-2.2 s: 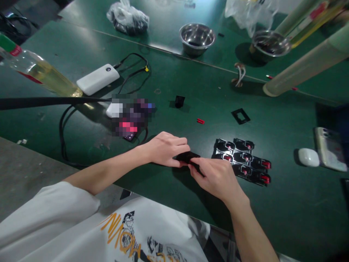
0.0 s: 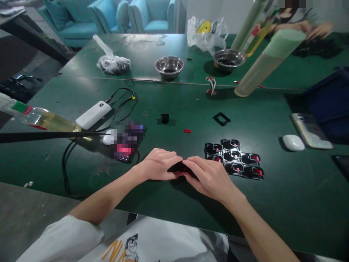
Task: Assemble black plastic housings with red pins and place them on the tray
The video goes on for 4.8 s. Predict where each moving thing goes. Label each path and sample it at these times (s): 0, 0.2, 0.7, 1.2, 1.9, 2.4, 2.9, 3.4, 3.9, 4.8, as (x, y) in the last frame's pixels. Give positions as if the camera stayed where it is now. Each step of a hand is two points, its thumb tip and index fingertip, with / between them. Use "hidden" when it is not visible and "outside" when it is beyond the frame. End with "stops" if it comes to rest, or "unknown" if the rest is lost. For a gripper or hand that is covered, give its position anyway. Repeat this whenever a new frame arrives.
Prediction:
black plastic housing: (181, 167) (181, 167) (183, 164) (184, 163) (185, 164) (186, 164) (194, 160) (214, 146) (230, 134) (245, 130)
small red pin: hidden (186, 169) (190, 167) (190, 166) (190, 167) (190, 169) (195, 163) (215, 150) (232, 137) hidden
left hand: (182, 173)/(179, 162) (182, 172)/(184, 160) (181, 169)/(185, 158) (177, 167)/(186, 155) (178, 165)/(183, 160) (180, 162)/(181, 158) (175, 159)/(175, 161) (171, 159)/(181, 157) (174, 159)/(182, 158) (175, 158)/(181, 158)
right hand: (186, 171)/(183, 164) (189, 170)/(185, 163) (192, 168)/(189, 162) (192, 167)/(190, 160) (192, 169)/(191, 161) (193, 169)/(191, 162) (197, 166)/(196, 158) (216, 153)/(218, 142) (232, 140)/(237, 130) (249, 131)/(249, 125)

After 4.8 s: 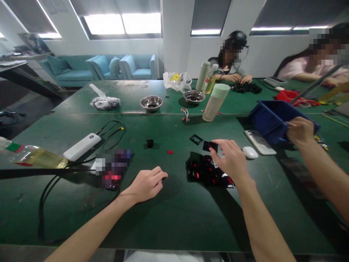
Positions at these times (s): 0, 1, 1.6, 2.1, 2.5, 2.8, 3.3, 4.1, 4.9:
black plastic housing: (210, 147) (216, 152) (219, 154) (220, 157) (221, 159) (221, 160) (221, 160) (217, 160) (217, 160)
right hand: (212, 148)/(211, 143) (217, 150)/(214, 148) (220, 153)/(218, 150) (219, 155)/(219, 153) (220, 157)/(220, 155) (220, 159)/(219, 157) (220, 160)/(219, 158) (220, 155)/(217, 151) (202, 142)/(200, 139)

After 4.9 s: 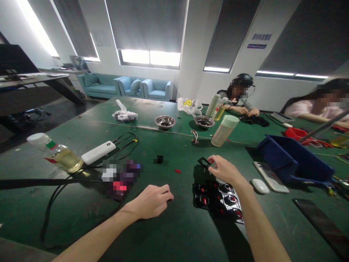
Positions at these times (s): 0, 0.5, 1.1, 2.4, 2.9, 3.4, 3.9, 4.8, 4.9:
black rectangular frame plate: (204, 162) (203, 163) (205, 164) (188, 172) (182, 183) (176, 196) (175, 201) (172, 205) (173, 205)
left hand: (165, 201)/(171, 200) (165, 200)/(171, 200) (164, 200)/(171, 199) (169, 196)/(169, 196) (170, 198)/(168, 192) (173, 205)/(171, 189) (169, 206)/(168, 195) (168, 212)/(166, 199) (168, 212)/(167, 199)
right hand: (210, 167)/(208, 163) (205, 167)/(203, 162) (206, 168)/(204, 162) (191, 177)/(189, 170) (187, 189)/(184, 182) (185, 202)/(179, 195) (181, 208)/(174, 200) (177, 211)/(170, 198) (177, 210)/(170, 198)

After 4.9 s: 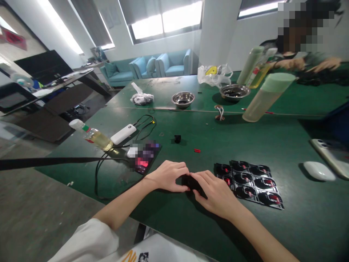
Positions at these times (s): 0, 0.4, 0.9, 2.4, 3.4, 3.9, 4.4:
small black plastic block: (178, 139) (178, 139) (178, 139) (178, 139) (179, 140) (181, 142) (182, 146)
left hand: (188, 188)/(186, 177) (188, 187)/(186, 177) (188, 188)/(187, 176) (183, 156)/(184, 143) (184, 156)/(183, 140) (184, 156)/(185, 141) (183, 155)/(185, 144)

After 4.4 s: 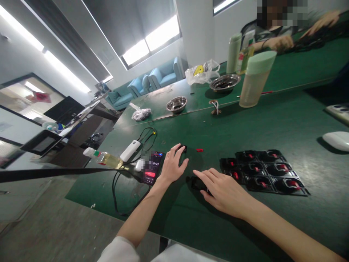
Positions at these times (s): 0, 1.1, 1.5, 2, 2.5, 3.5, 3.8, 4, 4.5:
small black plastic block: (183, 149) (183, 156) (184, 157) (183, 156) (185, 162) (185, 165) stops
left hand: (186, 158)/(185, 147) (182, 159)/(184, 150) (184, 160)/(183, 146) (185, 159)/(180, 145) (187, 165)/(186, 152) (189, 169)/(185, 162) (188, 169)/(185, 163) stops
right hand: (203, 187)/(194, 172) (203, 187)/(194, 172) (202, 189)/(194, 171) (202, 188)/(198, 173) (203, 191)/(198, 174) (206, 190)/(204, 181) (206, 191)/(206, 180) (206, 191)/(206, 181) (206, 190)/(204, 179)

